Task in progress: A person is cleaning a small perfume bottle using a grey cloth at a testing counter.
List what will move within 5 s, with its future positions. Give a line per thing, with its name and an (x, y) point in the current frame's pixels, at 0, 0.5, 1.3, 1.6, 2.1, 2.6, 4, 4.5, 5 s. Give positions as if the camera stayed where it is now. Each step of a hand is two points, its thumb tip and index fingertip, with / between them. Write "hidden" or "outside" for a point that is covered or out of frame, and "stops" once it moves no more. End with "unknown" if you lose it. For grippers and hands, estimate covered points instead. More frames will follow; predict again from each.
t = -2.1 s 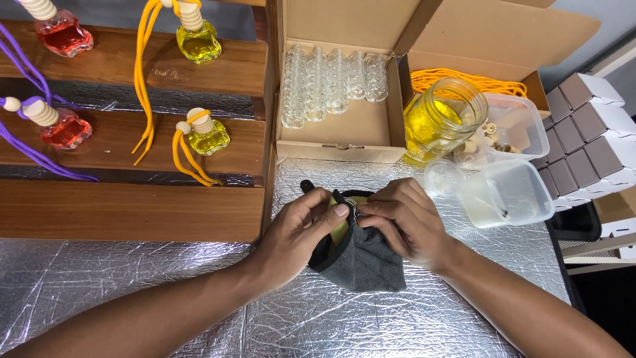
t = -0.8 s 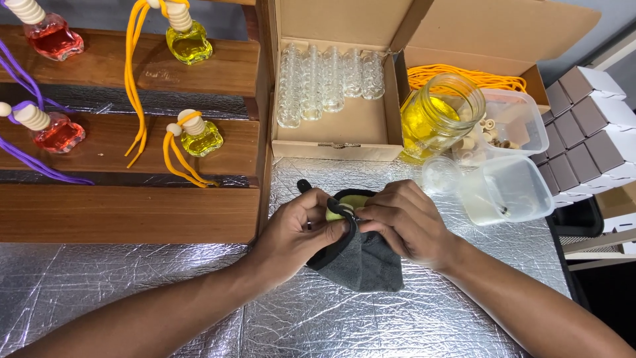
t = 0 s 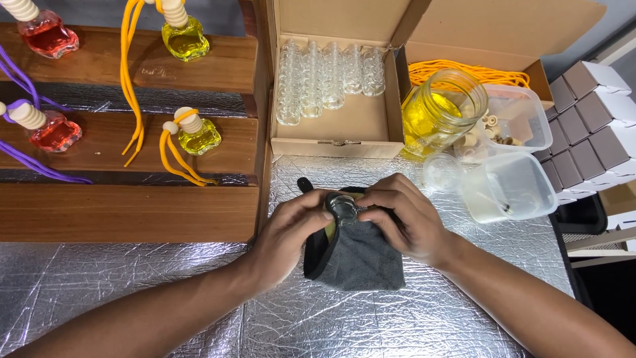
small clear glass perfume bottle: (344, 208) (349, 212) (349, 211) (345, 211) (344, 209) (346, 206) (344, 219) (354, 214) (368, 235)
left hand: (329, 214)/(351, 198) (335, 210)/(346, 213) (338, 214)/(353, 199) (342, 230)/(351, 198) (336, 217)/(353, 193) (342, 226)/(352, 192) (328, 200)/(344, 173) (343, 212)/(352, 203) (358, 240)/(355, 234)
right hand: (361, 213)/(359, 201) (357, 224)/(357, 211) (357, 219)/(356, 205) (357, 219)/(356, 205) (357, 217)/(357, 203) (360, 213)/(361, 201) (357, 228)/(359, 214) (363, 230)/(361, 214) (366, 251)/(374, 234)

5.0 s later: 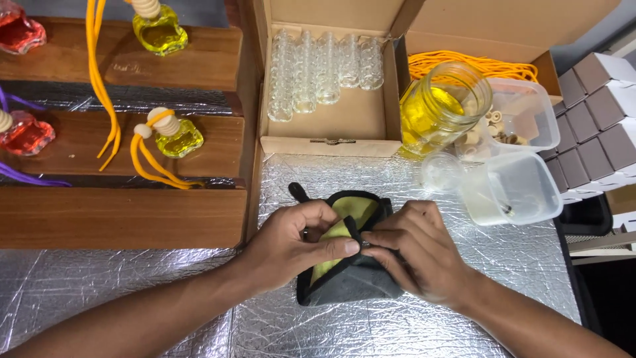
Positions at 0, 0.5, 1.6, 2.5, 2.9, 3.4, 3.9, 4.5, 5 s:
small clear glass perfume bottle: (363, 242) (357, 235) (354, 246) (352, 235) (354, 251) (349, 245) (355, 234) (359, 244) (358, 225)
left hand: (352, 248)/(349, 240) (349, 254)/(350, 226) (344, 238)/(351, 236) (339, 239)/(354, 218) (348, 245)/(354, 231) (341, 234)/(352, 230) (344, 240)/(349, 213) (348, 252)/(346, 218) (339, 223)/(350, 215)
right hand: (361, 258)/(370, 240) (363, 253)/(369, 235) (357, 259)/(364, 243) (361, 250)/(367, 236) (355, 261)/(360, 252) (357, 254)/(361, 245) (363, 247)/(370, 236) (359, 256)/(366, 239) (379, 235)/(371, 228)

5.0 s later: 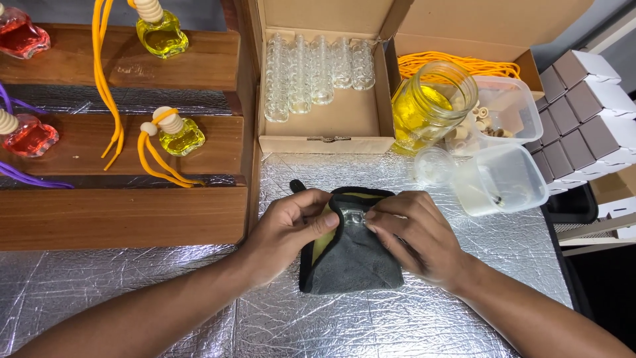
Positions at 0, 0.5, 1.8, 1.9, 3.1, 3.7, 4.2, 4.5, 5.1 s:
small clear glass perfume bottle: (355, 217) (355, 218) (357, 234) (358, 235) (353, 244) (356, 237) (355, 220) stops
left hand: (336, 215)/(347, 208) (340, 222)/(346, 212) (345, 237)/(351, 214) (347, 238)/(353, 216) (347, 244)/(351, 238) (348, 240)/(358, 227) (338, 224)/(351, 211) (335, 224)/(347, 205) (344, 231)/(350, 209)
right hand: (375, 226)/(368, 218) (372, 222)/(367, 210) (364, 242)/(363, 233) (362, 243)/(360, 235) (351, 260)/(358, 241) (355, 250)/(363, 233) (371, 221)/(369, 210) (374, 218)/(369, 204) (366, 228)/(361, 218)

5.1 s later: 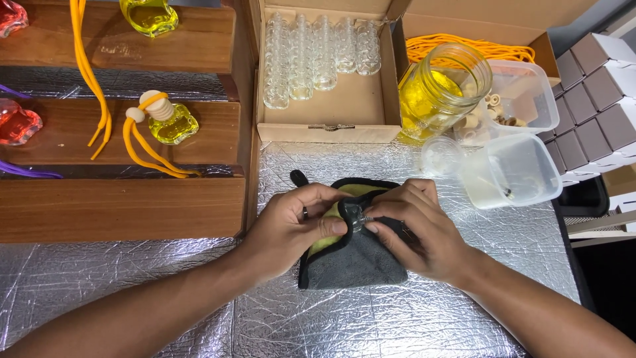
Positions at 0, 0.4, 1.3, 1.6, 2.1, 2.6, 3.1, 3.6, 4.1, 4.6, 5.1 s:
small clear glass perfume bottle: (358, 219) (357, 216) (357, 221) (358, 226) (361, 232) (363, 235) (363, 238) (361, 223) (361, 220) (360, 228) (359, 236)
left hand: (347, 226)/(353, 203) (347, 222)/(353, 201) (348, 226)/(353, 203) (351, 234)/(356, 207) (351, 240)/(360, 212) (350, 242)/(356, 222) (356, 243)/(363, 219) (350, 233)/(359, 204) (347, 230)/(358, 201) (350, 232)/(362, 203) (352, 243)/(362, 210)
right hand: (369, 223)/(365, 212) (371, 222)/(369, 211) (368, 228)/(368, 218) (365, 234)/(364, 229) (360, 238)/(361, 227) (362, 242)/(363, 232) (362, 244)/(365, 234) (377, 224)/(379, 212) (379, 219)/(382, 208) (363, 241)/(371, 233) (350, 264)/(371, 243)

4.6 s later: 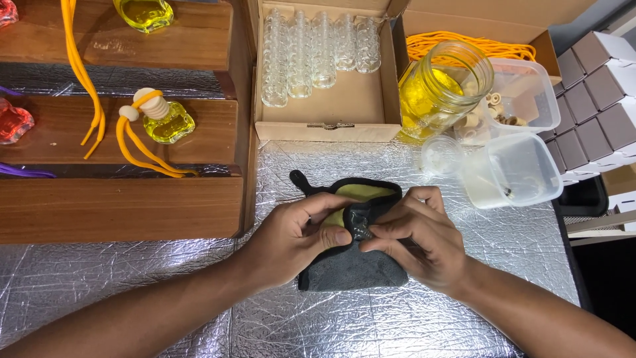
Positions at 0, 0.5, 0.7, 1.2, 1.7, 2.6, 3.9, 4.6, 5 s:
small clear glass perfume bottle: (360, 228) (358, 236) (359, 228) (358, 224) (359, 227) (362, 244) (358, 231) (355, 226) (356, 234)
left hand: (350, 232)/(362, 203) (352, 244)/(362, 210) (349, 234)/(357, 210) (346, 231)/(355, 206) (349, 228)/(351, 218) (359, 245)/(365, 220) (355, 246)/(359, 205) (353, 242)/(360, 212) (348, 231)/(357, 226)
right hand: (362, 241)/(371, 233) (350, 265)/(371, 243) (355, 252)/(375, 237) (367, 251)/(381, 230) (375, 235)/(380, 224) (359, 256)/(366, 249) (370, 239)/(366, 239) (371, 229)/(365, 221) (368, 235)/(362, 225)

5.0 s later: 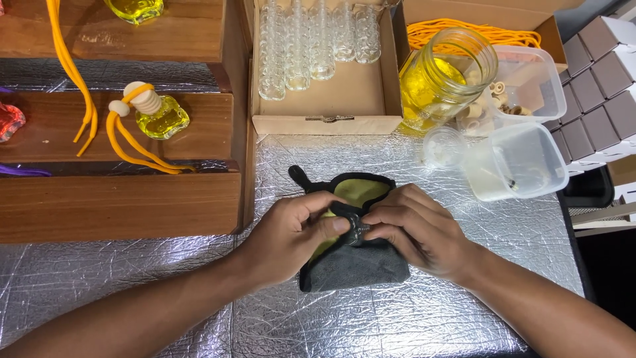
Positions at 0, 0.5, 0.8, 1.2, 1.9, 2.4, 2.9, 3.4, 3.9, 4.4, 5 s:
left hand: (348, 227)/(358, 221) (355, 237)/(355, 223) (340, 212)/(358, 215) (352, 231)/(357, 223) (352, 220)/(357, 219) (344, 216)/(357, 221) (347, 232)/(353, 219) (350, 247)/(353, 216) (346, 216)/(355, 218) (349, 231)/(357, 217) (340, 216)/(354, 203)

